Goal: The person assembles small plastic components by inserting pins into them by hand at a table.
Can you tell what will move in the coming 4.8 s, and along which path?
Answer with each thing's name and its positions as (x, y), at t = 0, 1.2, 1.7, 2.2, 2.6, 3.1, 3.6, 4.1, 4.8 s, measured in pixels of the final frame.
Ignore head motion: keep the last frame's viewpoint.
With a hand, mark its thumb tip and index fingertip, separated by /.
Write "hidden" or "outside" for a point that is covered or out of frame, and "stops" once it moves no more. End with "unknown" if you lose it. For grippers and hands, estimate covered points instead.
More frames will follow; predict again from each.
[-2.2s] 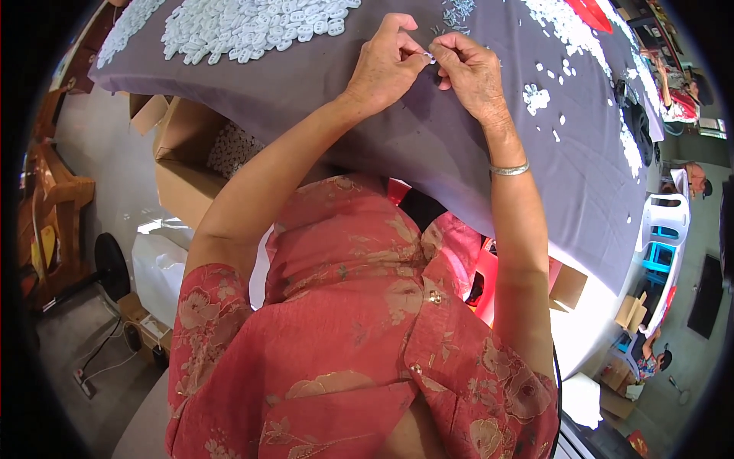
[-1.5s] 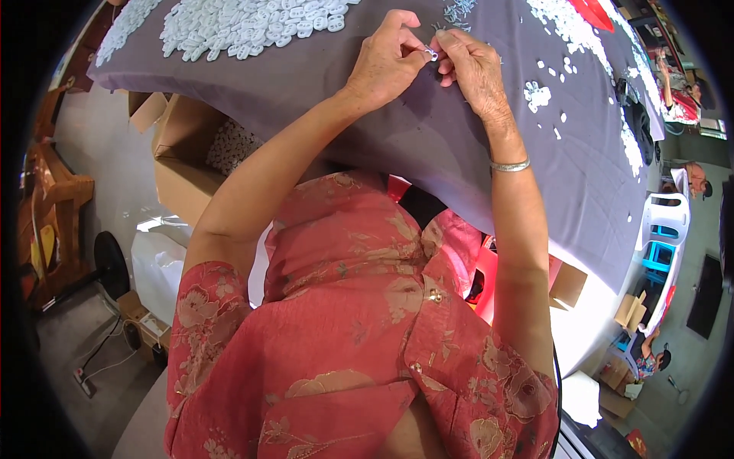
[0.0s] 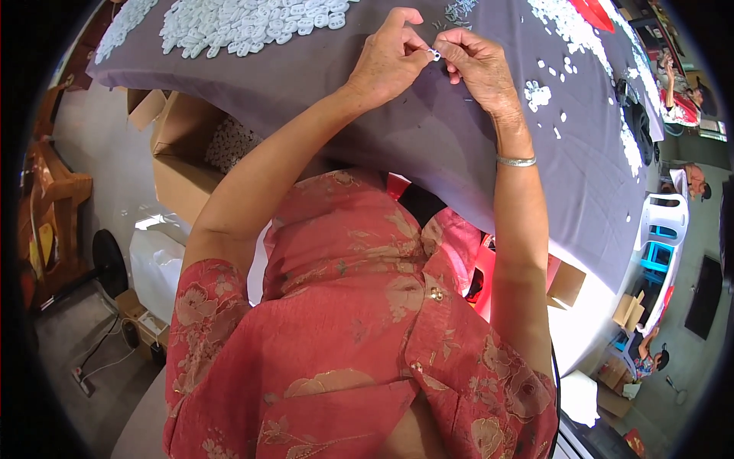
white oval plastic cover: hidden hidden hidden hidden hidden hidden (543, 92) (480, 50) (443, 42)
right hand: (438, 43)/(433, 45) (431, 42)/(436, 44) (446, 37)/(438, 48) (455, 33)/(446, 43) (528, 77)/(528, 73) (548, 102)/(548, 98) (543, 95)/(544, 91) (486, 49)/(479, 42) (449, 40)/(442, 36)

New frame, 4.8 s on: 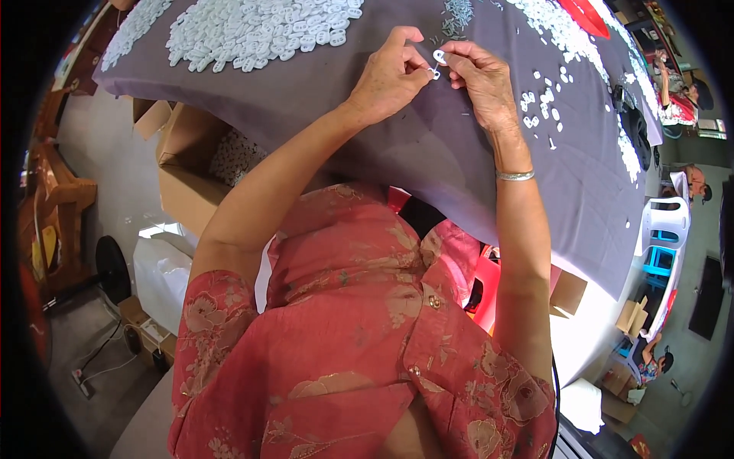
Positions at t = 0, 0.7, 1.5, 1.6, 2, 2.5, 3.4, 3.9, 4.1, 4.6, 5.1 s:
white oval plastic cover: (440, 57) (439, 60) (437, 61) (437, 61) (433, 64) (432, 65) (439, 73) (436, 76) (436, 81) (432, 85) (434, 87)
left hand: (428, 73)/(419, 42) (426, 73)/(421, 43) (428, 73)/(422, 43) (428, 74)/(422, 43) (428, 72)/(420, 41) (427, 73)/(414, 36) (437, 67)/(435, 50) (436, 72)/(431, 51) (436, 75)/(433, 54) (429, 80)/(447, 64) (432, 82)/(449, 69)
right hand: (447, 55)/(440, 51) (446, 58)/(439, 54) (446, 59)/(437, 55) (446, 59)/(437, 55) (441, 63)/(434, 57) (437, 70)/(432, 60) (435, 78)/(436, 64) (425, 84)/(435, 66) (422, 88)/(437, 74) (417, 92)/(441, 91) (416, 94)/(440, 91)

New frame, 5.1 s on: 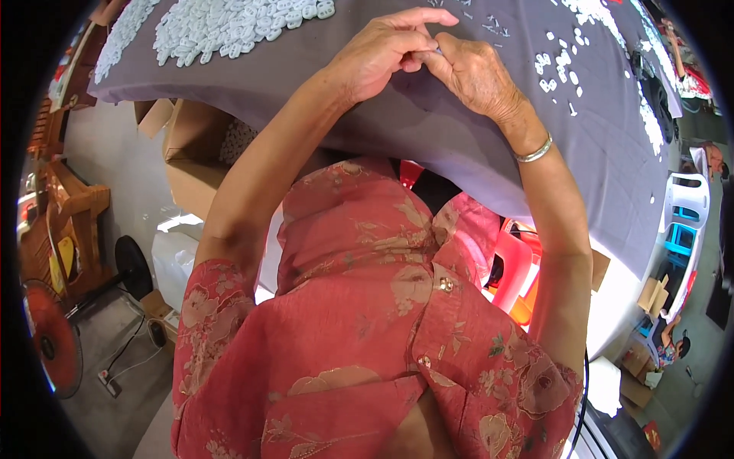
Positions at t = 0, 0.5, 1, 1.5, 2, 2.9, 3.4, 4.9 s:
small white plastic piece: (437, 50) (434, 35) hidden hidden hidden hidden hidden hidden
white oval plastic cover: (437, 49) (435, 33) hidden hidden hidden hidden hidden hidden
small white plastic piece: hidden hidden hidden hidden (565, 72) (565, 72) (558, 69) (479, 0)
left hand: (434, 44)/(452, 29) (431, 29)/(447, 8) outside outside (462, 5)/(462, 4) (454, 4)/(453, 2) (459, 6)/(458, 3) (467, 8)/outside
right hand: (418, 58)/(445, 54) (424, 51)/(451, 42) (436, 48)/(467, 53) (523, 26)/(525, 37) (607, 105)/(605, 102) (561, 89)/(563, 83) (556, 78)/(561, 77) (483, 21)/(481, 9)

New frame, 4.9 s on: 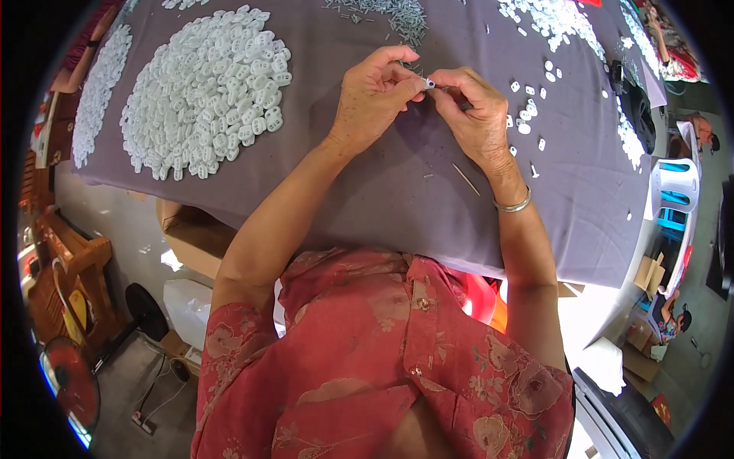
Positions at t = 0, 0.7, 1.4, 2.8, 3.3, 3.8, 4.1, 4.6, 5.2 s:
small gray metal pin: hidden hidden hidden hidden hidden (448, 73) (437, 81) (439, 82) (433, 84)
left hand: (419, 82)/(416, 58) (417, 77)/(417, 61) (421, 79)/(427, 69) (422, 84)/(420, 62) (424, 83)/(416, 61) (428, 89)/(423, 62) stops
right hand: (438, 90)/(434, 78) (435, 86)/(434, 78) (432, 89)/(435, 83) (441, 85)/(436, 84) (456, 123)/(458, 117) (457, 73)/(451, 67) (442, 77)/(436, 74) (446, 76)/(439, 75) (439, 79)/(436, 78)

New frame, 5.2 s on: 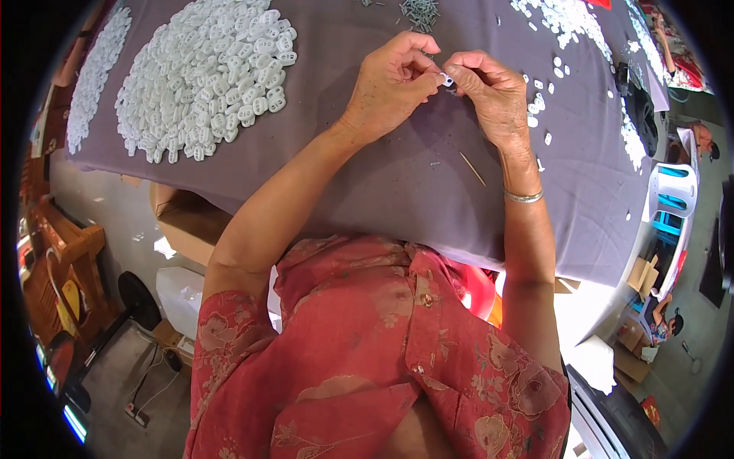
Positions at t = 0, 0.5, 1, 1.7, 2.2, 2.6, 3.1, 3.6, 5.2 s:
right hand: (450, 67)/(447, 66) (449, 66)/(447, 66) (443, 66)/(444, 72) (472, 52)/(458, 66) (468, 85)/(467, 80) (458, 92)/(458, 87) (463, 72)/(459, 72) (460, 76)/(455, 78) (455, 78)/(453, 81)

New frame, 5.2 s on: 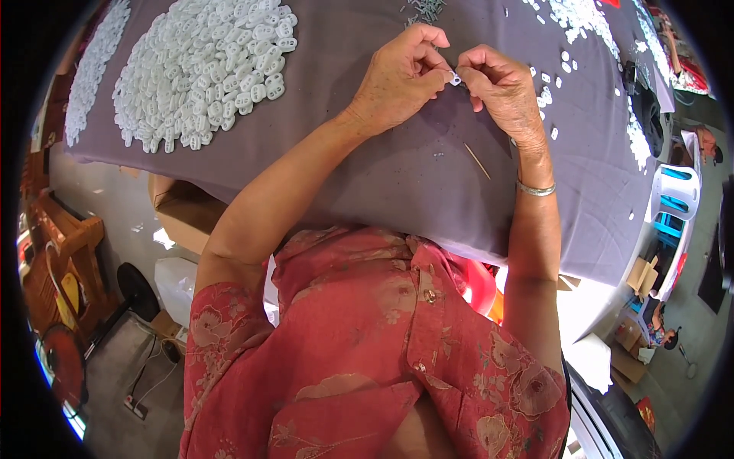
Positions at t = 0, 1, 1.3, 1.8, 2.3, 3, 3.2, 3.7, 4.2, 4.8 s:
right hand: (461, 68)/(459, 71) (459, 59)/(456, 63) (466, 59)/(458, 63) (462, 59)/(455, 65) (457, 60)/(457, 61) (460, 55)/(458, 63) (468, 51)/(458, 67) (469, 50)/(458, 70) (456, 56)/(453, 67) (451, 58)/(455, 62)

